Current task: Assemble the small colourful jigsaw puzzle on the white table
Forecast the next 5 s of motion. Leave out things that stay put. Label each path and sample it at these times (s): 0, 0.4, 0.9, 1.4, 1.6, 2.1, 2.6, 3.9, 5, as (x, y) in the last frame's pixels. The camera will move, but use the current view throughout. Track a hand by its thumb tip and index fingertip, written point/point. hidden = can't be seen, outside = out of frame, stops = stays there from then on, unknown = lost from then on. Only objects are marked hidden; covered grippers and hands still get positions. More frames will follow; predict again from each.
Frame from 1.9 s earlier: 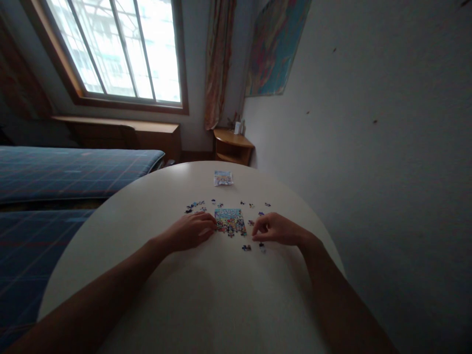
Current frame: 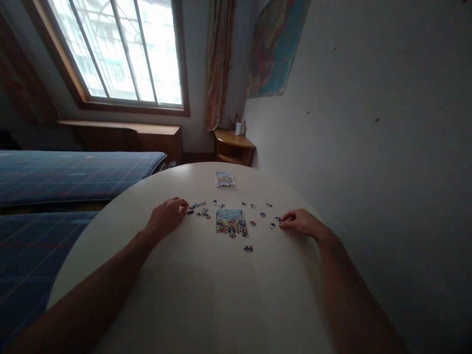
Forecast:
purple and white jigsaw piece: (277, 229) (278, 232) (269, 239) (263, 234) (258, 235) (249, 237) stops
left hand: (185, 207)/(187, 208) (194, 211)/(197, 212) (200, 212)/(201, 215) (200, 213)/(202, 216) (200, 213)/(203, 215) (230, 251)/(239, 247) (235, 278)/(252, 253) (235, 272)/(252, 248) (235, 280)/(254, 253)
right hand: (280, 226)/(281, 224) (278, 232)/(278, 232) (269, 240)/(268, 239) (262, 232)/(258, 231) (260, 232)/(255, 233) (252, 239)/(250, 238) (252, 239)/(248, 240) (251, 240)/(251, 239) (253, 227)/(251, 226)

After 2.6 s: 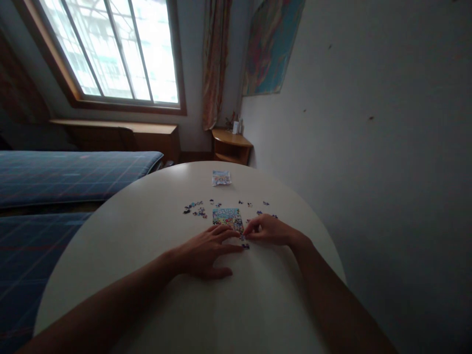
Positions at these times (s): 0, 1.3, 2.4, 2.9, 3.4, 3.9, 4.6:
pink and blue jigsaw piece: (249, 222) (249, 222) (249, 222) (249, 222) (249, 221) (250, 225) (241, 238)
right hand: (248, 238)/(244, 239) (246, 239)/(247, 238) (249, 226)/(247, 225) (275, 210)/(273, 209) (250, 221)/(247, 219) (252, 225)/(251, 224) (242, 240)/(244, 239)

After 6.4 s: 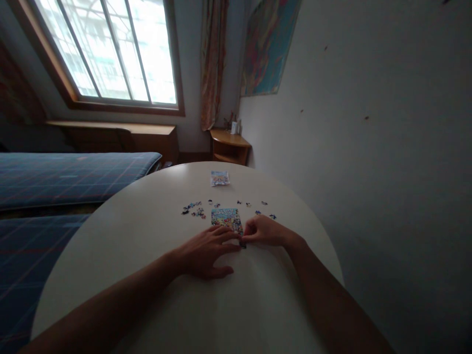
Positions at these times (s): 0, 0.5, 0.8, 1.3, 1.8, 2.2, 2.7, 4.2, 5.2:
left hand: (231, 274)/(243, 252) (232, 276)/(245, 254) (233, 276)/(247, 256) (233, 276)/(246, 253) (236, 277)/(244, 253) (236, 277)/(246, 253) (235, 276)/(246, 256) (217, 235)/(224, 226) (197, 218)/(201, 211)
right hand: (241, 241)/(248, 242) (244, 240)/(245, 239) (244, 240)/(246, 239) (243, 240)/(244, 240) (243, 241)/(245, 240) (242, 243)/(242, 238) (242, 242)/(239, 240) (239, 240)/(235, 220) (260, 213)/(257, 206)

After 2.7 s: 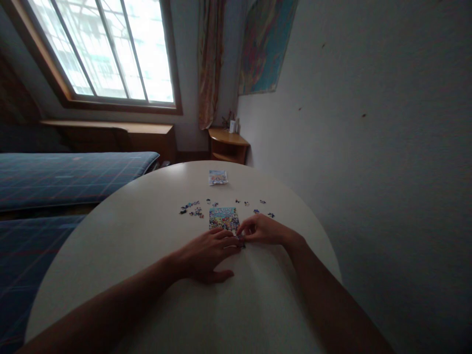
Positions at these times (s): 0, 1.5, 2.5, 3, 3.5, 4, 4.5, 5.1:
dark patterned jigsaw piece: (237, 201) (237, 201) (237, 201) (237, 201) (237, 201) (245, 208) (247, 215) (258, 256)
left hand: (233, 276)/(245, 255) (215, 234)/(223, 225) (195, 218)/(199, 210) (191, 211)/(193, 208) stops
right hand: (240, 241)/(238, 239) (238, 239)/(233, 219) (258, 211)/(255, 205) (256, 209)/(250, 202) (248, 210)/(242, 199) (247, 210)/(242, 201) (247, 217)/(244, 212) (261, 258)/(259, 255)

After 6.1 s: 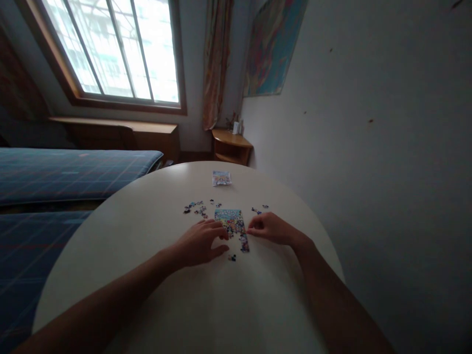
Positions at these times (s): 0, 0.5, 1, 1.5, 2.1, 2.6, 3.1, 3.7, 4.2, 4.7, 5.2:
dark patterned jigsaw piece: (232, 258) (237, 253) stops
dark navy jigsaw piece: (187, 211) (187, 211) (187, 211) (187, 211) (187, 211) (187, 211) (187, 211) (188, 211) (207, 223) (229, 247) (231, 248)
left hand: (226, 248)/(226, 242) (235, 256)/(237, 252) (237, 251)/(237, 248) (239, 255)/(239, 253) (239, 272)/(243, 258) (241, 269)/(243, 257) (230, 240)/(231, 240) (186, 211)/(187, 212) (205, 224)/(205, 225) (226, 247)/(227, 247) (227, 248)/(231, 248)
right hand: (246, 232)/(249, 236) (245, 248)/(247, 246) (245, 248)/(246, 245) (245, 248)/(246, 246) (246, 245)/(250, 245) (255, 215)/(253, 210) (267, 208)/(263, 206) (258, 211)/(257, 208) (255, 213)/(254, 212) (253, 215)/(252, 215) (237, 241)/(242, 236)

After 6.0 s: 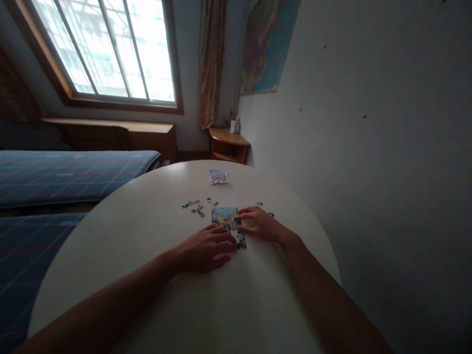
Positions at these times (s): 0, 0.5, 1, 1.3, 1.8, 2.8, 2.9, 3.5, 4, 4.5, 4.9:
left hand: (229, 258)/(240, 253) (224, 247)/(228, 247) (220, 245)/(223, 244) (223, 244)/(225, 243) (225, 244)/(227, 245) (227, 246)/(227, 245) (227, 248)/(228, 245) (229, 245)/(228, 247) (220, 235)/(224, 227) (220, 236)/(227, 223) (219, 233)/(226, 223)
right hand: (239, 228)/(234, 220) (238, 225)/(234, 216) (236, 225)/(232, 217) (233, 230)/(229, 218) (233, 230)/(230, 218) (232, 233)/(229, 218) (234, 241)/(229, 217) (235, 244)/(229, 219) (248, 216)/(246, 211) (251, 218)/(248, 218) (251, 220)/(248, 217)

